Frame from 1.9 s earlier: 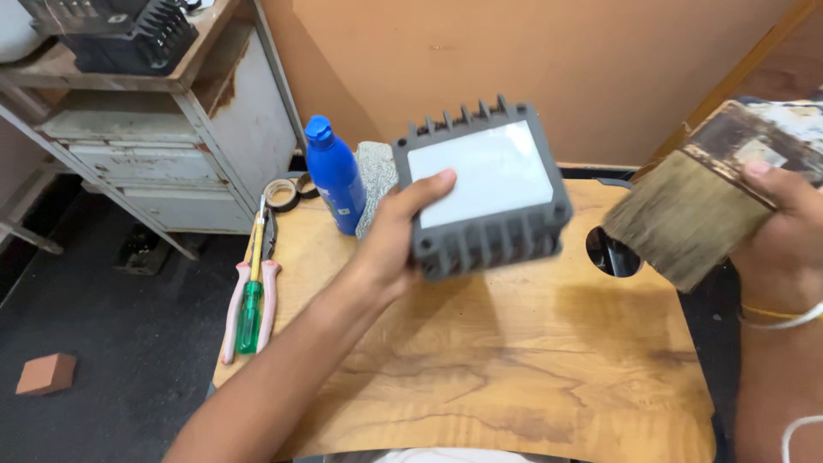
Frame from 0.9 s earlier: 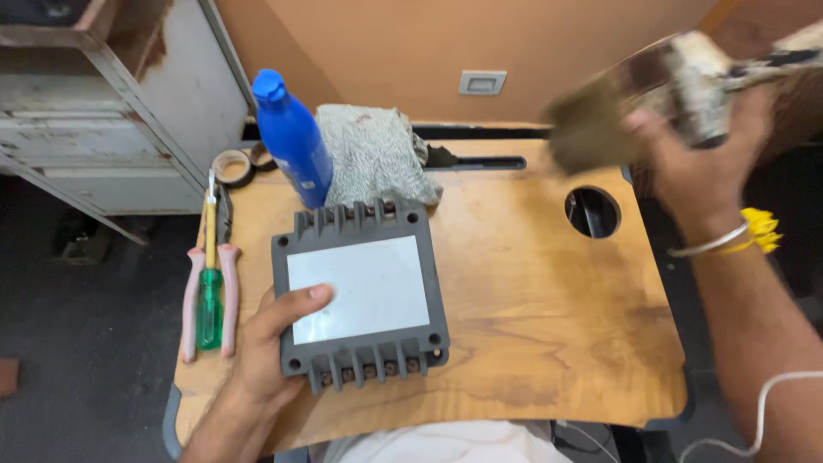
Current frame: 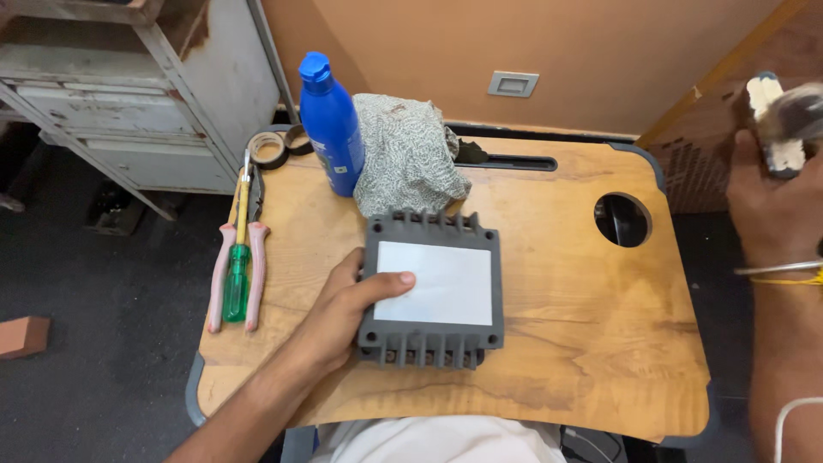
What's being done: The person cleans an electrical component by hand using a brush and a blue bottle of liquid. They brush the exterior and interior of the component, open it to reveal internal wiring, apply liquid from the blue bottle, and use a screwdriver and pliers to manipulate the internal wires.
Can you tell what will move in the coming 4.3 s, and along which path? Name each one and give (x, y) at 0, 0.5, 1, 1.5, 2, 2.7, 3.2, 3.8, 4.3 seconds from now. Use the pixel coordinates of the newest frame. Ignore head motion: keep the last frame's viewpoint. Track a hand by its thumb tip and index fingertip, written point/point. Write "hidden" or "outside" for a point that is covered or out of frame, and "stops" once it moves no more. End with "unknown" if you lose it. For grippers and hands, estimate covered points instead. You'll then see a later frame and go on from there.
dark grey electrical component body: (431, 304) (481, 278) (497, 291) (484, 290) stops
grey finned lid with white label: (433, 286) (485, 259) (498, 279) stops
wide worn paintbrush: (778, 122) (589, 189) (594, 220) (617, 152) (626, 119) (547, 126) (584, 125) (550, 257) (545, 242)
left hand: (401, 272)/(402, 251) (466, 250)/(456, 238) (480, 269)/(433, 279) (521, 325)/(470, 205) (515, 338)/(447, 209) (504, 321)/(431, 222) (469, 368)/(424, 235) (462, 350)/(423, 246) (466, 353)/(426, 250)
right hand: (736, 159)/(767, 145) (597, 237)/(608, 174) (575, 246)/(615, 207) (656, 130)/(671, 121) (612, 170)/(640, 134) (537, 141)/(568, 118) (558, 146)/(609, 111) (552, 281)/(591, 226) (553, 253)/(575, 217)

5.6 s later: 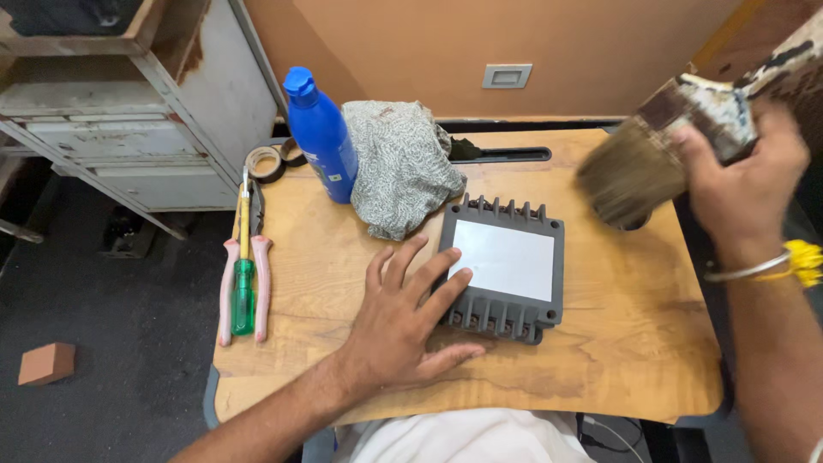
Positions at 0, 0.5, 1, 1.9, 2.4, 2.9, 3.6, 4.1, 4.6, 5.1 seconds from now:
dark grey electrical component body: (499, 277) (499, 277) (499, 277) (499, 277) (469, 273) (454, 286) stops
grey finned lid with white label: (503, 262) (503, 262) (535, 254) (665, 129) (575, 143) (534, 168) stops
wide worn paintbrush: (682, 129) (654, 250) (647, 275) (635, 285) stops
blue flip-top bottle: (321, 136) (321, 136) (321, 136) (321, 136) (321, 136) (321, 136) (464, 189) (475, 177) (475, 182) (431, 163)
left hand: (479, 350)/(465, 271) (510, 342)/(523, 211) (501, 340)/(527, 217) (495, 295)/(463, 193) (453, 351)/(432, 219) (365, 222)/(302, 173) (475, 239)/(440, 170) (493, 215)/(456, 160) (468, 215)/(439, 149) (450, 192)/(406, 140)
right hand: (675, 128)/(710, 119) (658, 224)/(643, 215) (615, 265)/(649, 232) (717, 127)/(707, 139) (611, 135)/(603, 127) (563, 146)/(592, 109) (475, 168)/(485, 106) (512, 110)/(506, 97) (522, 183)/(521, 142) (483, 189)/(536, 163)

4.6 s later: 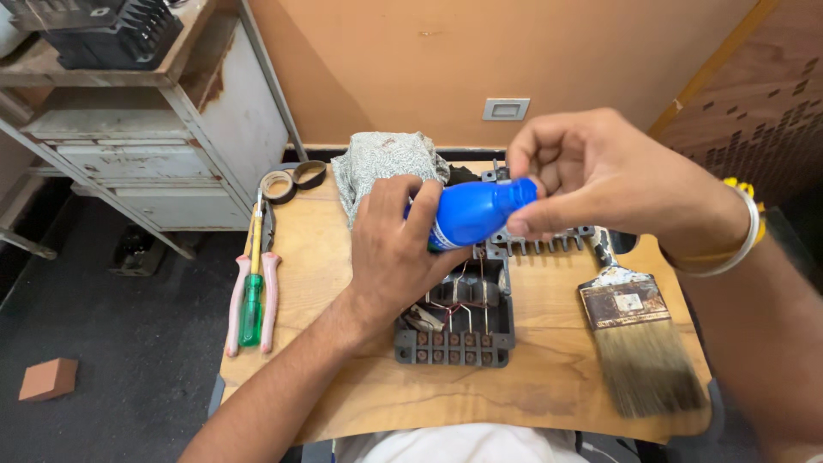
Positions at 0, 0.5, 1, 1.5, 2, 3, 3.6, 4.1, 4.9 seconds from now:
blue flip-top bottle: (473, 212) (434, 194) (365, 173) (379, 188) (402, 209) (498, 214) (538, 212) (596, 194) (571, 256)
left hand: (467, 242)/(441, 183) (451, 220)/(411, 174) (405, 204)/(354, 159) (414, 217)/(364, 168) (424, 236)/(383, 190) (516, 273)/(484, 182) (541, 252)/(529, 168) (471, 236)/(479, 213) (409, 271)/(413, 263)
right hand: (513, 214)/(512, 179) (479, 219)/(525, 198) (629, 257)/(653, 241) (534, 306)/(549, 274) (509, 355)/(512, 312) (509, 300)/(512, 197) (600, 257)/(525, 218) (567, 265)/(569, 197) (547, 306)/(550, 258)

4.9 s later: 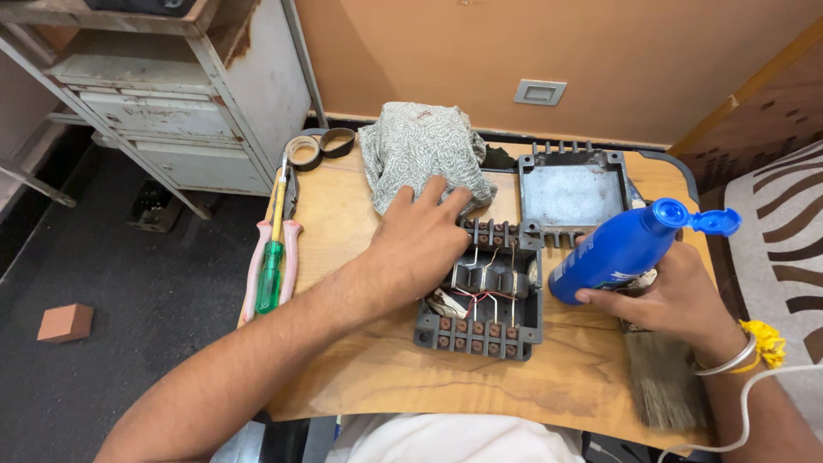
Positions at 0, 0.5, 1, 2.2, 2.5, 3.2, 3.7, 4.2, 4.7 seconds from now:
wide worn paintbrush: (658, 347) (658, 347) (658, 347) (658, 347) (658, 347) (658, 347) (658, 347) (663, 313) (691, 269)
blue flip-top bottle: (615, 251) (612, 250) (605, 247) (610, 246) (630, 240) (631, 212) (613, 245) (614, 250) (600, 196)
small white scrap: hidden (350, 150) (245, 142) hidden hidden hidden hidden hidden hidden
left hand: (441, 250)/(445, 243) (344, 154)/(349, 151) (239, 143)/(246, 140) (256, 132)/(211, 146) (433, 247)/(427, 208) (461, 228)/(463, 219) (453, 242)/(459, 225) (559, 307)/(544, 208) (651, 232)/(620, 150)
right hand: (583, 300)/(592, 250) (584, 298)/(588, 253) (583, 292)/(590, 241) (582, 294)/(586, 244) (599, 284)/(617, 220) (618, 263)/(641, 187) (587, 293)/(596, 238) (632, 344)/(728, 280) (692, 310)/(741, 269)

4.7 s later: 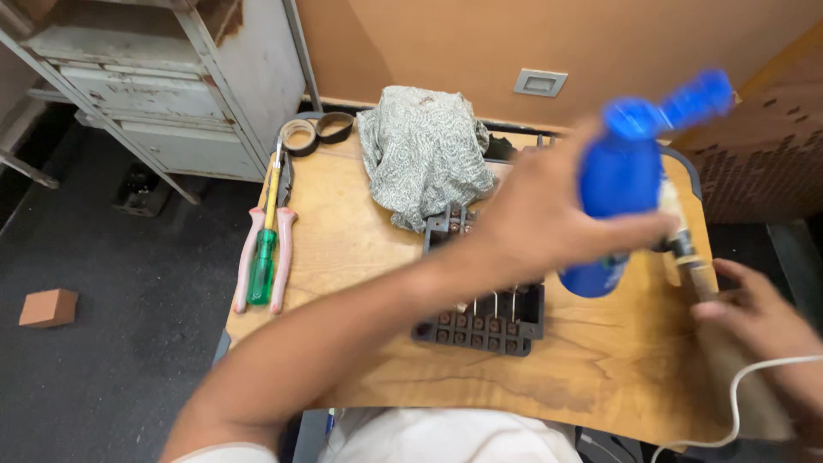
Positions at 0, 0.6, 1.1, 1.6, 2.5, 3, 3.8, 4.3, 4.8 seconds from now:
dark grey electrical component body: (482, 298) (482, 298) (482, 298) (522, 306) (518, 279) (504, 285) (489, 275) (485, 273) (470, 259)
wide worn paintbrush: (694, 270) (661, 171) (602, 131) (634, 137) (656, 169) (702, 150) (606, 240) (618, 246) (547, 247)
blue flip-top bottle: (615, 193) (299, 138) (303, 147) stops
left hand: (669, 233)/(637, 144) (343, 138)/(284, 99) (423, 324)/(353, 236) (469, 363)/(468, 277) (460, 339)/(450, 266) (436, 322)/(447, 256) (433, 315)/(448, 253) (434, 316)/(449, 256) (439, 319)/(451, 259)
right hand: (692, 311)/(742, 270) (666, 213)/(690, 105) (574, 195)/(601, 41) (593, 213)/(611, 79) (602, 220)/(653, 111) (673, 204)/(739, 93) (571, 331)/(551, 209) (584, 332)/(580, 194) (544, 302)/(527, 182)

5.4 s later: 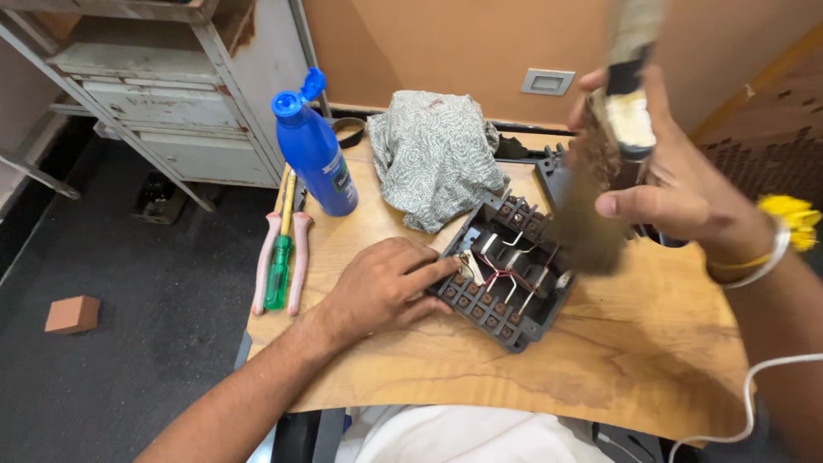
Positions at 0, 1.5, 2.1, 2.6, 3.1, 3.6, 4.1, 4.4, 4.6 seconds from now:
dark grey electrical component body: (507, 273) (470, 244) (505, 289) (505, 265) (496, 264) stops
wide worn paintbrush: (615, 141) (575, 263) (534, 195) (674, 126) (740, 174) (659, 282) (636, 271) stops
green-handled screwdriver: (283, 237) (283, 237) (283, 237) (281, 238) (280, 239) (278, 240) (292, 276) (302, 288) (300, 285)
left hand: (443, 312)/(453, 262) (423, 297)/(429, 270) (443, 312)/(441, 265) (441, 309)/(439, 264) (428, 318)/(432, 272) (293, 238)/(263, 240) (317, 276)/(273, 283) (312, 288)/(285, 307) (314, 292)/(278, 283)
right hand: (568, 218)/(571, 99) (558, 343)/(540, 213) (513, 243)/(520, 132) (633, 189)/(658, 71) (710, 240)/(717, 140) (632, 312)/(673, 237) (621, 248)/(662, 205) (593, 260)/(616, 231) (584, 272)/(605, 249)

